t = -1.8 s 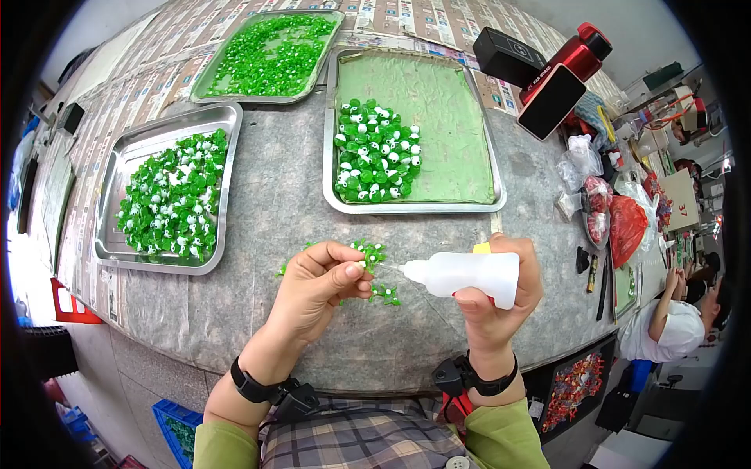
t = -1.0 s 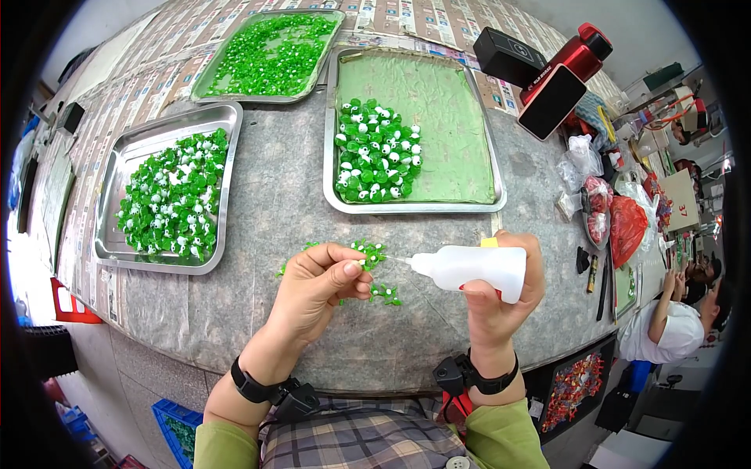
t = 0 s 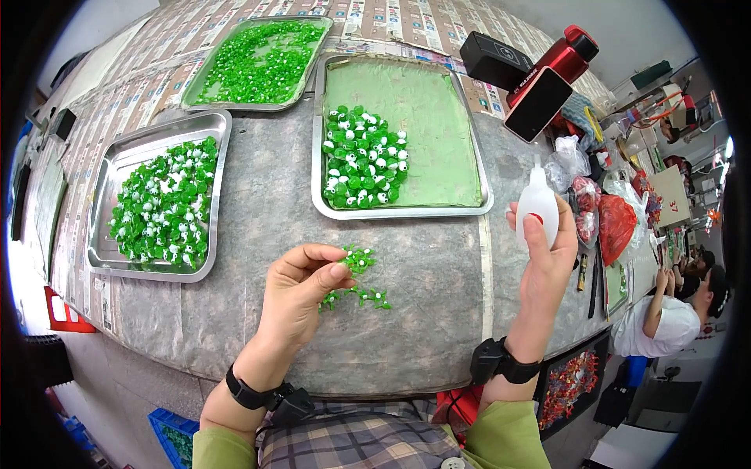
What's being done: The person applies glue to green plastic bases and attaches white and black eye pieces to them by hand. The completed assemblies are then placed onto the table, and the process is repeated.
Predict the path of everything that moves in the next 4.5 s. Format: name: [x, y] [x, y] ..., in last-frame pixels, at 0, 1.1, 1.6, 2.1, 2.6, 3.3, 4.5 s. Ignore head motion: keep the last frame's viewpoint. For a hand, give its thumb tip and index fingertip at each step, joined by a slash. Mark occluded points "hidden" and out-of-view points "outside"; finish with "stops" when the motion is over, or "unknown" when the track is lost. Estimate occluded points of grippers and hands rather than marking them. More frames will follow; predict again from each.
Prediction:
white glue bottle: [536, 213] [525, 233] stops
green plastic base: [349, 261] [345, 261] [365, 276] [362, 269] [366, 278] [367, 275] hidden
green and white eye piece: hidden [414, 175] [378, 274] [380, 268] [375, 276] [375, 272] hidden
left hand: [338, 266]/[340, 254] [333, 264]/[337, 256] [351, 275]/[358, 264] [348, 268]/[351, 260] [359, 280]/[356, 272] [360, 280]/[356, 276] [352, 275]/[352, 263]
right hand: [536, 217]/[546, 199] [418, 184]/[423, 167] [385, 283]/[378, 260] [392, 274]/[390, 250] [383, 284]/[377, 263] [388, 274]/[377, 256] [434, 249]/[434, 241]

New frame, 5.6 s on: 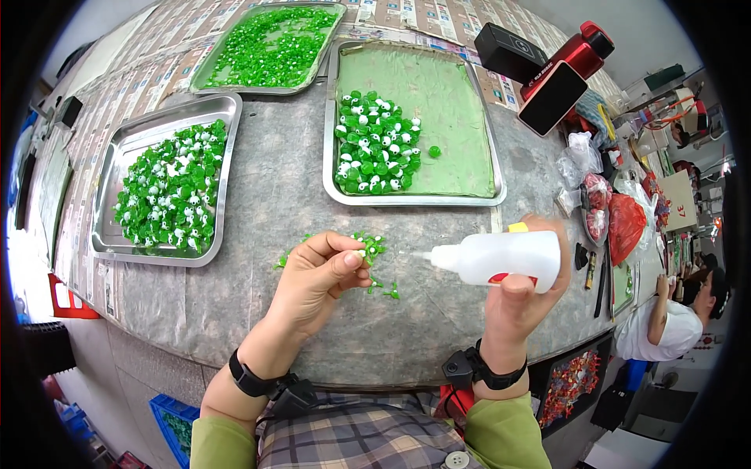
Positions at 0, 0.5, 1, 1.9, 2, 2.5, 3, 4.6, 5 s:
white glue bottle: [502, 259] [468, 269] [472, 261] [513, 248] [537, 211] [547, 223] stops
green plastic base: [364, 254] [365, 254] [366, 254] [362, 249] [363, 247] [361, 246] [358, 243] [376, 264] hidden
green and white eye piece: [434, 151] [434, 151] [434, 151] [434, 151] [434, 151] [434, 151] [442, 150] [389, 262] hidden
right hand: [501, 287]/[527, 232] [439, 292]/[484, 247] [449, 285]/[488, 242] [508, 269]/[525, 231] [543, 229]/[547, 207] [556, 216]/[575, 205] [437, 162]/[446, 146] [397, 265]/[384, 248] [394, 297]/[401, 279]

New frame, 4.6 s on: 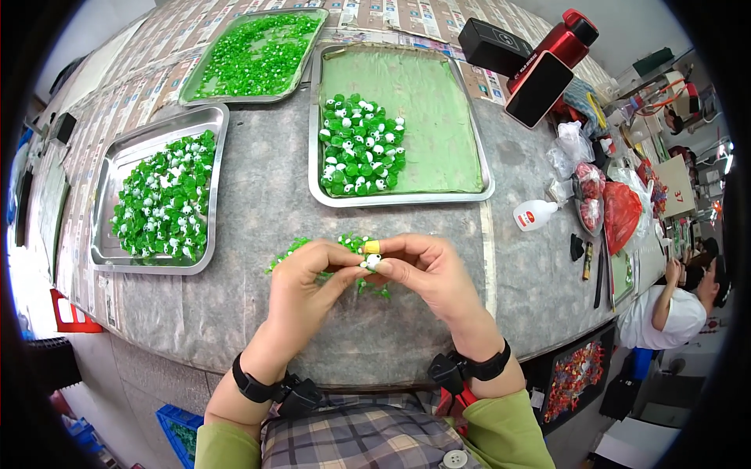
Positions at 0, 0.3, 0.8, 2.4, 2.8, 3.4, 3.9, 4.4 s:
white glue bottle: [534, 215] [534, 215] [534, 215] [459, 269] [451, 266] [472, 265] [460, 263] [538, 213]
green plastic base: hidden [380, 290] [378, 271] hidden [355, 261] [353, 255] stops
left hand: [358, 272]/[353, 266] [177, 213]/[197, 187] [365, 270]/[380, 262] unknown
right hand: [384, 265]/[370, 248] [385, 297]/[391, 279] [389, 277]/[399, 264] [428, 302]/[478, 244] [423, 293]/[469, 244] [448, 291]/[486, 241] [447, 281]/[481, 241] [533, 214]/[541, 196]

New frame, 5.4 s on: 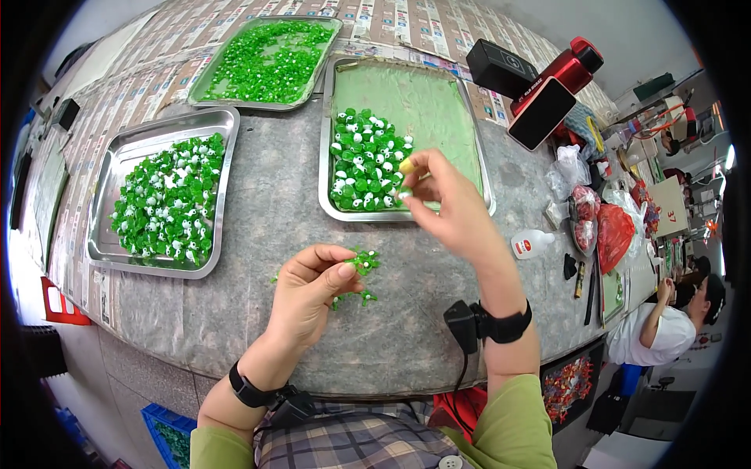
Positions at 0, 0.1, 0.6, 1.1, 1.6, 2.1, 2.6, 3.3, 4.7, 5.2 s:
white glue bottle: [530, 244] [530, 244] [530, 244] [530, 244] [530, 244] [530, 244] [530, 244] [530, 244] [467, 292] [475, 284]
green plastic base: [356, 264] [363, 272] [373, 284] [376, 286] [373, 276] [376, 285] [311, 238] hidden hidden hidden
green and white eye piece: [405, 195] [393, 241] [385, 276] [384, 274] [389, 276] [385, 283] [317, 235] hidden hidden hidden
left hand: [346, 265]/[348, 258] [353, 270]/[354, 261] [362, 281]/[367, 271] [367, 286]/[371, 274] [363, 275]/[363, 266] [367, 286]/[368, 280] [309, 249]/[310, 237] [374, 289]/[376, 274] [352, 271]/[357, 266] [353, 270]/[358, 269]
right hand: [411, 198]/[414, 175] [404, 243]/[406, 214] [396, 279]/[384, 261] [395, 280]/[386, 262] [400, 283]/[396, 265] [397, 283]/[385, 263] [392, 278]/[392, 270] [456, 269]/[466, 253] [434, 323]/[484, 271] [444, 311]/[489, 266]

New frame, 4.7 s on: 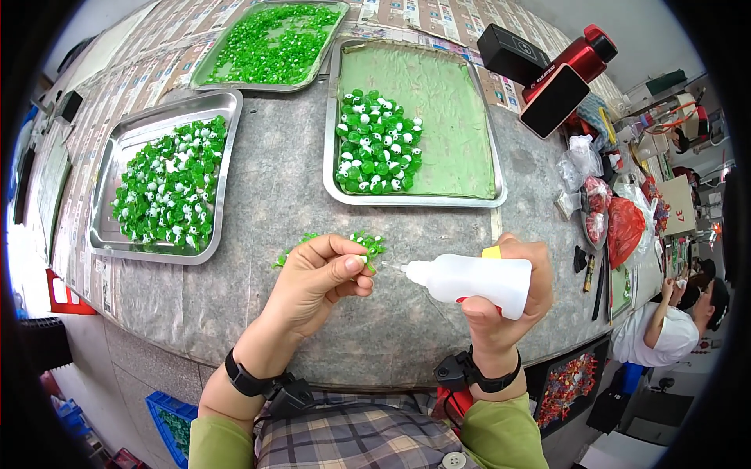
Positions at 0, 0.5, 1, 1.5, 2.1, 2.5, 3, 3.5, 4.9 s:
white glue bottle: [475, 281] [484, 273] [487, 279] [490, 274] [536, 230] stops
green plastic base: [367, 263] [366, 260] [365, 255] [364, 252] [362, 249] [357, 246] [368, 261] [375, 268] [380, 274]
green and white eye piece: hidden hidden hidden hidden hidden hidden [418, 205] [385, 262] [389, 271]
right hand: [439, 314]/[493, 259] [451, 301]/[499, 254] [461, 304]/[505, 255] [473, 293]/[509, 249] [537, 228]/[551, 210] [435, 177]/[435, 166] [426, 211]/[422, 173] [399, 266]/[386, 247] [397, 274]/[384, 256]

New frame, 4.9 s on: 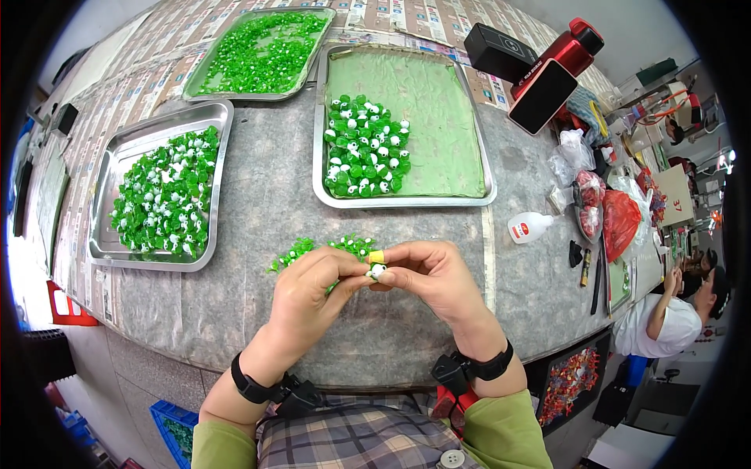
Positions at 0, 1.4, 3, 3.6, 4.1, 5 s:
white glue bottle: [528, 227] [528, 227] [456, 271] [478, 273] [458, 268] [529, 232]
green plastic base: hidden [333, 244] [358, 264] [358, 259] [355, 256] [352, 249]
left hand: [364, 277]/[361, 273] [323, 238]/[339, 234] [346, 258]/[349, 255] [345, 257]/[347, 251] [347, 258]/[346, 246] [342, 253]/[345, 244]
right hand: [386, 274]/[373, 257] [588, 226]/[606, 216] [430, 298]/[475, 249] [453, 297]/[490, 248] [443, 292]/[479, 250] [561, 208]/[582, 197]

